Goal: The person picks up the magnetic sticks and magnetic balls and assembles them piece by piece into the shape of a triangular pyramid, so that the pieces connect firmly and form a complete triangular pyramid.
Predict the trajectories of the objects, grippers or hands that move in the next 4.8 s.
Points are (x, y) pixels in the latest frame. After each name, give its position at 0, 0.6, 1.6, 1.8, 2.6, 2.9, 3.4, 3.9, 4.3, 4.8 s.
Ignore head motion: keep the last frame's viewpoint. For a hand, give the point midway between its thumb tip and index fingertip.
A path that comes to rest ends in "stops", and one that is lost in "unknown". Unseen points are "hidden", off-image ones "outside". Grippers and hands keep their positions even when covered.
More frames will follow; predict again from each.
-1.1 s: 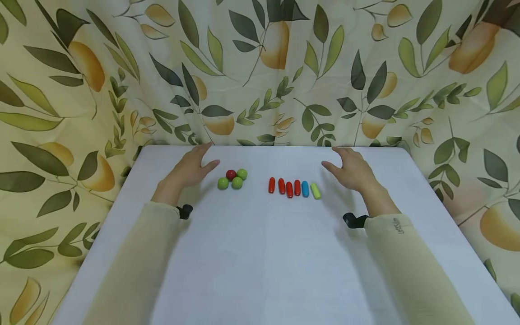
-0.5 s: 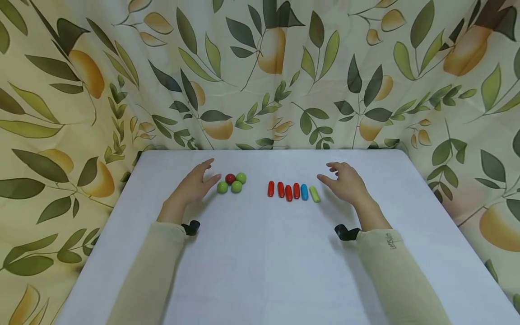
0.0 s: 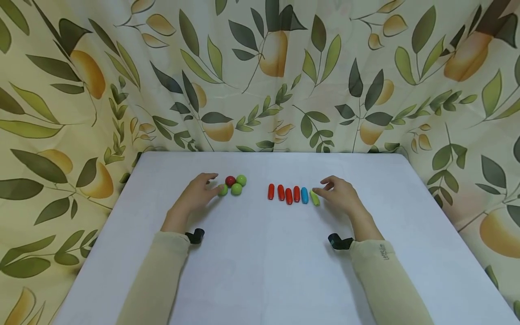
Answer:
green magnetic ball: (223, 190) (221, 190) (222, 188) (221, 187) (221, 180) (225, 179) (236, 180) (251, 188) (255, 191) (260, 195)
yellow-green magnetic stick: (314, 198) (314, 198) (315, 194) (316, 193) (316, 184) (308, 185) (300, 187) (294, 190) (288, 192) (283, 195)
left hand: (230, 180) (232, 186) (231, 188) (231, 187) (232, 182) (236, 178) (247, 181) (261, 190) (267, 193) (271, 196)
right hand: (326, 187) (324, 193) (325, 196) (325, 194) (323, 187) (317, 187) (308, 189) (300, 193) (294, 195) (289, 198)

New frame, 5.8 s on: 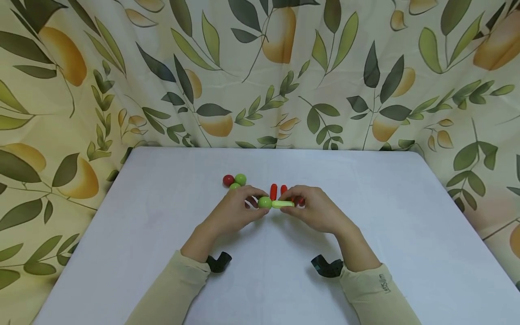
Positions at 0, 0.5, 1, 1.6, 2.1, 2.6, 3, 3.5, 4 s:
green magnetic ball: (265, 203) (267, 208) (263, 208) stops
yellow-green magnetic stick: (282, 204) (283, 208) (280, 210) (275, 213) stops
left hand: (278, 205) (280, 211) (275, 212) (271, 212) stops
right hand: (290, 207) (291, 211) (288, 213) (287, 214) (287, 215) (289, 210) (291, 202) (268, 193) (243, 187)

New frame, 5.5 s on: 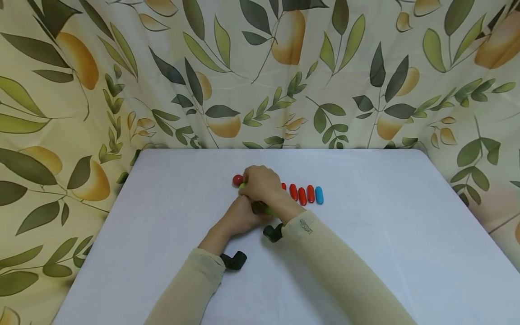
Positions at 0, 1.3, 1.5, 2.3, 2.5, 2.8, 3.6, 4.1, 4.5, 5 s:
green magnetic ball: (243, 187) (299, 192) (305, 202) (302, 211) stops
right hand: (253, 187) (307, 193) (313, 201) (310, 212) (309, 212) (309, 212) (328, 187) (328, 190) (334, 193) (336, 197)

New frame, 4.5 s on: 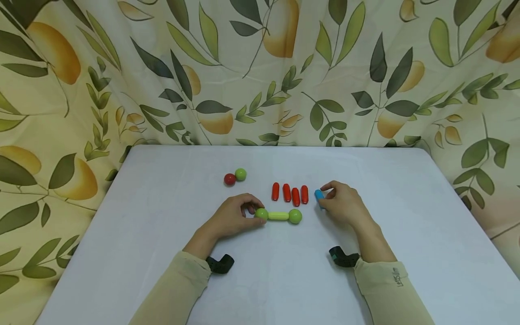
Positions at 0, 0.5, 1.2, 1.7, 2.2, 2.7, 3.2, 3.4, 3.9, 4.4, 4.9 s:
yellow-green magnetic stick: (278, 216) (278, 216) (278, 216) (278, 216) (276, 214) (274, 213) (269, 214) (267, 208) (266, 195) (262, 191) (264, 197)
green magnetic ball: (295, 216) (295, 216) (295, 216) (295, 216) (293, 214) (290, 214) (284, 211) (282, 204) (276, 185) (268, 178) (270, 184)
blue magnetic stick: (319, 196) (321, 194) (303, 194) (296, 195) (301, 194) (297, 204) (298, 203) (298, 202) (294, 204) (288, 209) (279, 215)
left hand: (273, 216) (272, 211) (273, 211) (277, 216) (276, 216) (273, 214) (278, 216) (278, 211) (274, 199) (272, 195) (275, 202)
right hand: (329, 195) (332, 198) (312, 196) (308, 197) (311, 196) (307, 206) (308, 207) (308, 207) (303, 208) (296, 212) (288, 217)

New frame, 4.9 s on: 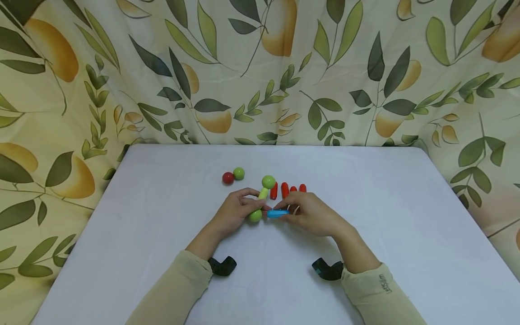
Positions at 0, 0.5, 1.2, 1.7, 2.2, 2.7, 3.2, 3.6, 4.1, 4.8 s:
red magnetic stick: (303, 188) (303, 188) (303, 188) (303, 188) (303, 188) (309, 193) (308, 189) (302, 183) (289, 191) (282, 195)
right hand: (286, 215) (283, 217) (283, 217) (297, 201) (313, 189) (313, 196) (318, 195) (313, 189) (299, 192) (293, 198)

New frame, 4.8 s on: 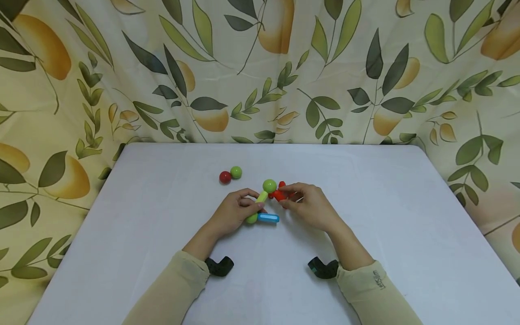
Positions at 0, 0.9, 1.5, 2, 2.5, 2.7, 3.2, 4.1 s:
green magnetic ball: (251, 218) (251, 219) (250, 216) (244, 210) (239, 204) (237, 201) (231, 196) (234, 197)
yellow-green magnetic stick: (262, 198) (261, 198) (259, 196) (253, 189) (244, 184) (240, 181) (231, 177) (235, 178)
green magnetic ball: (269, 186) (268, 186) (265, 183) (258, 176) (247, 168) (241, 164) (230, 160) (234, 161)
blue magnetic stick: (268, 218) (269, 218) (267, 214) (259, 207) (245, 197) (237, 191) (226, 185) (240, 187)
red magnetic stick: (279, 195) (275, 197) (275, 198) (266, 189) (249, 178) (240, 173) (224, 168) (239, 169)
green magnetic ball: (236, 172) (236, 172) (236, 172) (236, 172) (236, 172) (236, 172) (243, 172) (259, 172)
left hand: (272, 203) (273, 204) (270, 200) (265, 192) (257, 185) (253, 181) (244, 177) (246, 177)
right hand: (290, 197) (285, 198) (290, 192) (290, 183) (264, 170) (256, 169) (247, 172) (266, 172)

